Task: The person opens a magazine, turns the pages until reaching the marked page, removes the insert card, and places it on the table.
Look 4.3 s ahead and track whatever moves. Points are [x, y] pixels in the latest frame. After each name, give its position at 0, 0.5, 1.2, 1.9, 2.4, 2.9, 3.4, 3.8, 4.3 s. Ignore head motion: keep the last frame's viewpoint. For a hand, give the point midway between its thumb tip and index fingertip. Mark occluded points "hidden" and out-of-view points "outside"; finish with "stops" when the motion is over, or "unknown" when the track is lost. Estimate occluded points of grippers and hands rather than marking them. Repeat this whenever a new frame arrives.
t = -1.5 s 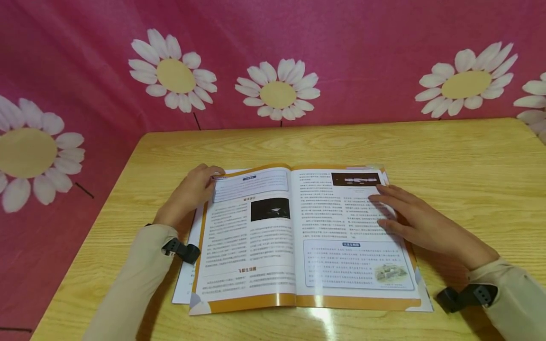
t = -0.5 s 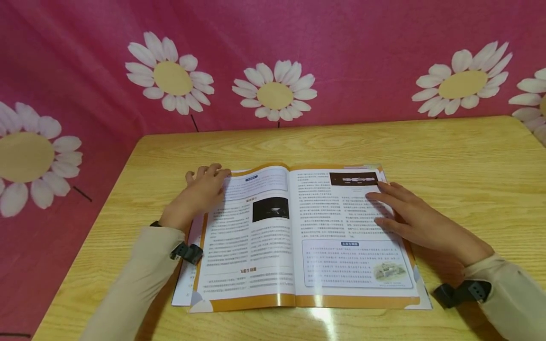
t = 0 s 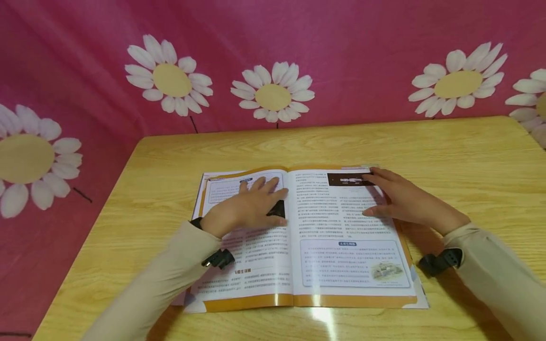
left hand: [291, 204] [306, 211] [311, 188] [310, 186] [311, 186] [312, 185] [313, 183] [313, 184] [310, 179]
right hand: [362, 194] [359, 184] [360, 183] [361, 188] [362, 195] [372, 181] [381, 168] [392, 160] [372, 179]

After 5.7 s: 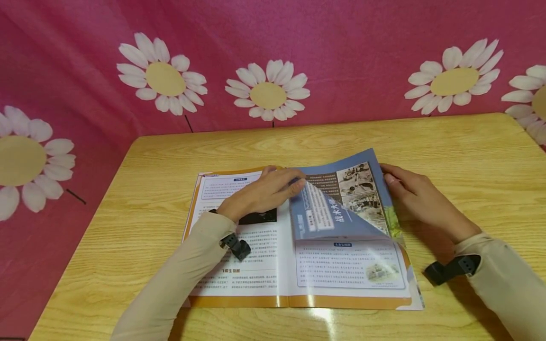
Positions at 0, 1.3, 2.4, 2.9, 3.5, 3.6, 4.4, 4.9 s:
left hand: [308, 181] [300, 195] unknown
right hand: [378, 172] [364, 184] [355, 190] [355, 192] [347, 201] [346, 204] [328, 205] [325, 205]

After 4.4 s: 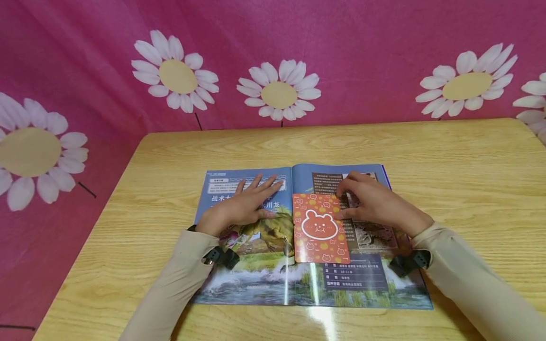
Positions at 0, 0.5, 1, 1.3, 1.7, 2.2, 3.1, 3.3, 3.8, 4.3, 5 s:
red bear card: [320, 227] [320, 227] [319, 231] [319, 238] [321, 237] [322, 225] [335, 213] [336, 213] [340, 213] [344, 212] [354, 212]
right hand: [337, 206] [334, 205] [333, 195] [329, 211] [330, 203] [333, 193] [346, 179] [348, 179] [350, 180] [354, 179] [361, 178]

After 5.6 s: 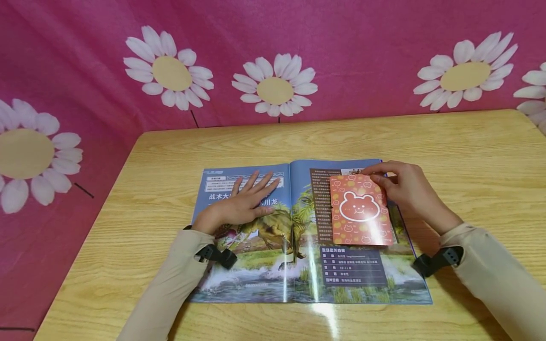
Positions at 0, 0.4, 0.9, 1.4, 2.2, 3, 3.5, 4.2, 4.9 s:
red bear card: [360, 208] [362, 208] [365, 210] [373, 209] [388, 210] [409, 211] [429, 213] [447, 215] hidden
right hand: [367, 174] [370, 175] [372, 176] [380, 175] [396, 175] [417, 177] [437, 178] [446, 180] unknown

